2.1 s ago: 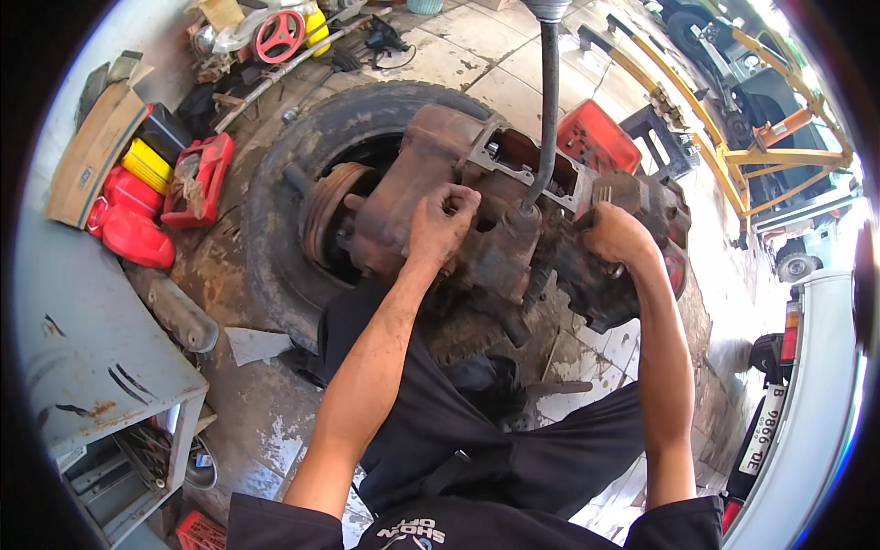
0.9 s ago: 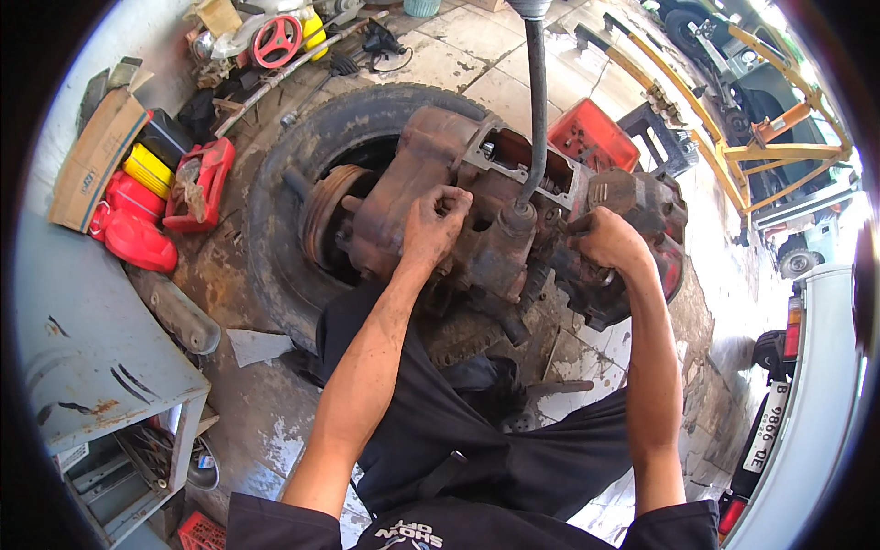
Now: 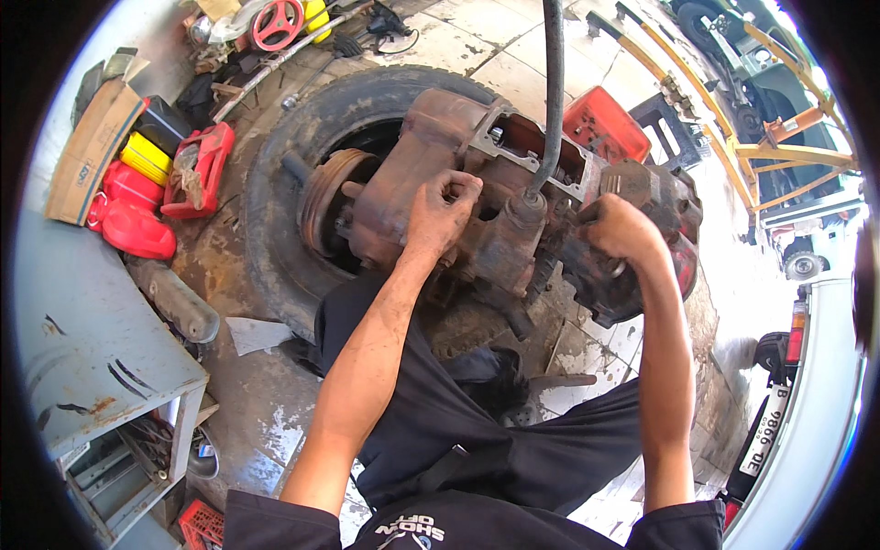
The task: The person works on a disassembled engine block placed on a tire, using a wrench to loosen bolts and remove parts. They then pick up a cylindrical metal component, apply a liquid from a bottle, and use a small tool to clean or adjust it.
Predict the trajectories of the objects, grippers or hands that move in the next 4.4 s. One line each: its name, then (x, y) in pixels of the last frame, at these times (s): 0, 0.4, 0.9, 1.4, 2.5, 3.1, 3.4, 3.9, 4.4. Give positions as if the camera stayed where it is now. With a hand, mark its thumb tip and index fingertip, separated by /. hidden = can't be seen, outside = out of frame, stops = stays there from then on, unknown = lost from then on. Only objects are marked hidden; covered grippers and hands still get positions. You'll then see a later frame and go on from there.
metal wrench: (584, 224) (558, 242) (584, 233) (554, 240) (560, 243) (589, 222) (590, 219) (554, 260) (588, 222)
left hand: (479, 183)/(472, 189) (479, 182)/(471, 187) (475, 184)/(468, 190) (491, 195)/(479, 194) (492, 198)/(483, 198) (482, 191)/(473, 193) stops
right hand: (586, 233)/(589, 225) (543, 286)/(562, 246) (582, 243)/(583, 227) (540, 287)/(560, 245) (548, 286)/(565, 246) (584, 237)/(589, 226) (581, 230)/(593, 223) (551, 290)/(562, 259) (585, 234)/(585, 225)

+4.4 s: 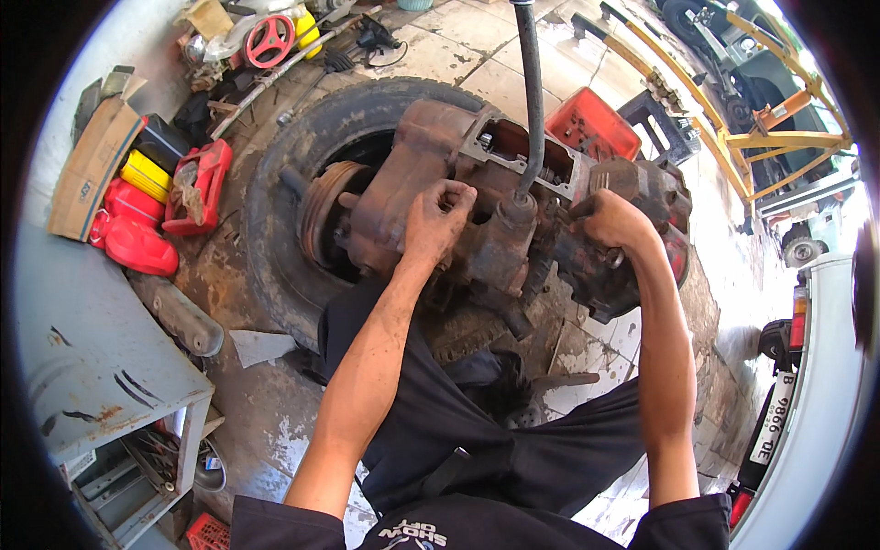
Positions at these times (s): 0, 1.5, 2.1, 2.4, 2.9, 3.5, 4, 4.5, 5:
metal wrench: (579, 220) (551, 247) (575, 222) (574, 235) (561, 229) (576, 229) (557, 231) (576, 236) (578, 219)
right hand: (577, 232)/(577, 223) (543, 287)/(554, 255) (568, 230)/(567, 217) (576, 248)/(578, 233) (565, 251)/(572, 230) (576, 244)/(582, 227) (550, 263)/(562, 229) (574, 257)/(577, 237) (575, 226)/(581, 219)

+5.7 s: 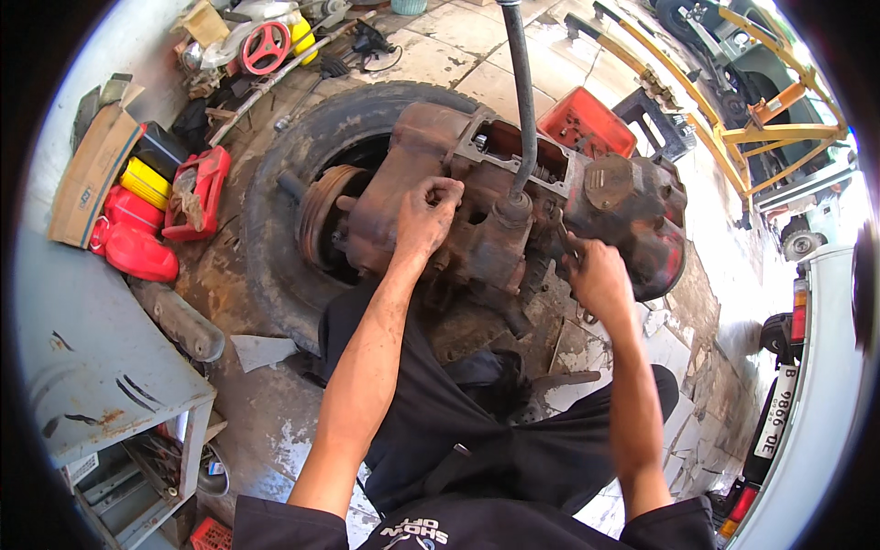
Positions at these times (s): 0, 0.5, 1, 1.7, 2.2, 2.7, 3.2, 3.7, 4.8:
metal wrench: (567, 238) (576, 214) (549, 244) (571, 219) (557, 243) (578, 216) (547, 235) (570, 222) (572, 225)
right hand: (568, 261)/(571, 239) (572, 225)/(574, 219) (544, 286)/(553, 250) (575, 232)/(576, 219) (558, 276)/(563, 243) (575, 228)/(577, 217) (537, 284)/(550, 246) (566, 232)/(567, 221) (569, 233)/(576, 224)

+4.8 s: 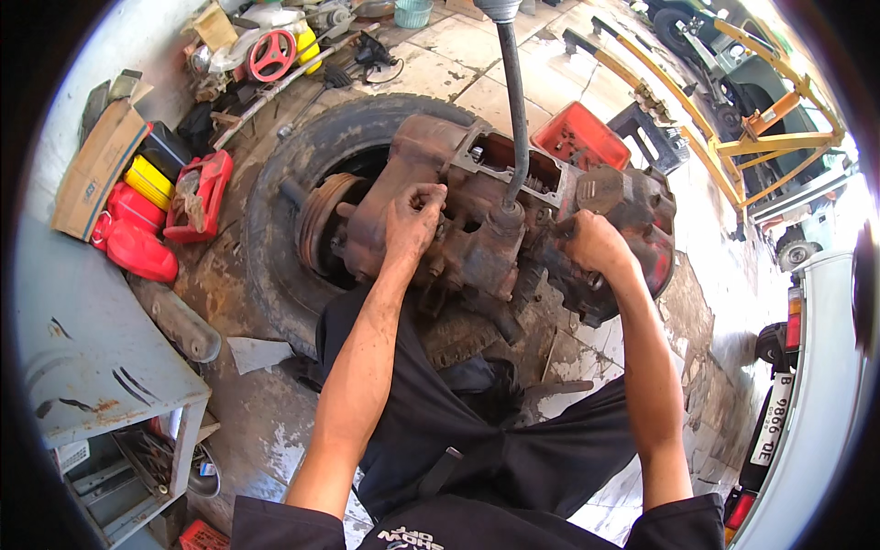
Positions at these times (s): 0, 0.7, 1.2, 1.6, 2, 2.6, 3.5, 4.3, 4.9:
metal wrench: (567, 234) (552, 258) (574, 231) (567, 229) (557, 240) (563, 243) (546, 246) (553, 234) (562, 242)
right hand: (563, 242)/(570, 233) (552, 282)/(557, 257) (580, 243)/(571, 230) (577, 237)/(566, 226) (552, 259)/(557, 239) (566, 256)/(566, 238) (539, 288)/(550, 249) (555, 254)/(559, 232) (566, 256)/(566, 238)

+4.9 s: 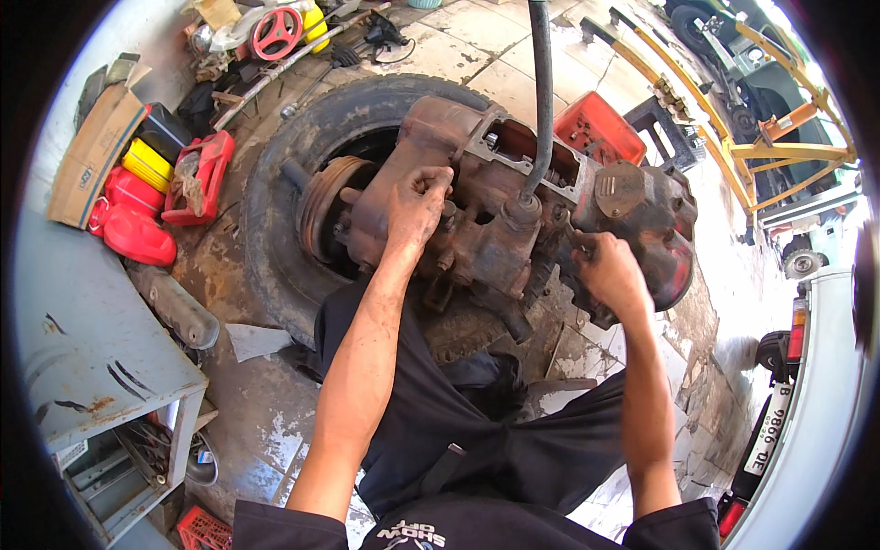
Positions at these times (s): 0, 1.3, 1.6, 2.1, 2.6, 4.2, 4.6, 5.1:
metal wrench: (577, 241) (585, 234) (582, 226) (559, 244) (592, 219) (554, 239) (578, 240) (552, 233)
right hand: (581, 256)/(581, 236) (583, 242)/(586, 230) (579, 237)/(586, 227) (554, 283)/(563, 251) (593, 231)/(584, 221) (539, 283)/(561, 240) (579, 256)/(582, 235) (546, 264)/(559, 235)

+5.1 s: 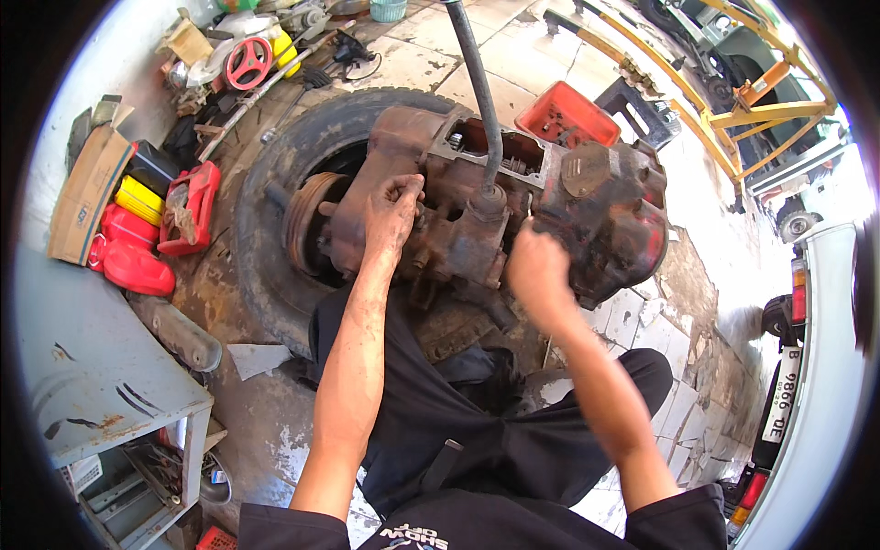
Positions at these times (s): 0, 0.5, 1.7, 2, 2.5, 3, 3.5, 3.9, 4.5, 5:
metal wrench: (529, 220) (553, 230) (560, 224) (551, 206) (529, 243) (552, 204) (535, 236) (561, 213) (535, 233) (562, 203)
right hand: (526, 252)/(537, 222) (555, 249)/(559, 230) (560, 234)/(559, 220) (552, 217)/(558, 217) (528, 282)/(537, 246) (556, 215)/(563, 212) (530, 275)/(540, 241) (559, 224)/(562, 214) (526, 278)/(541, 234) (566, 212)/(567, 203)

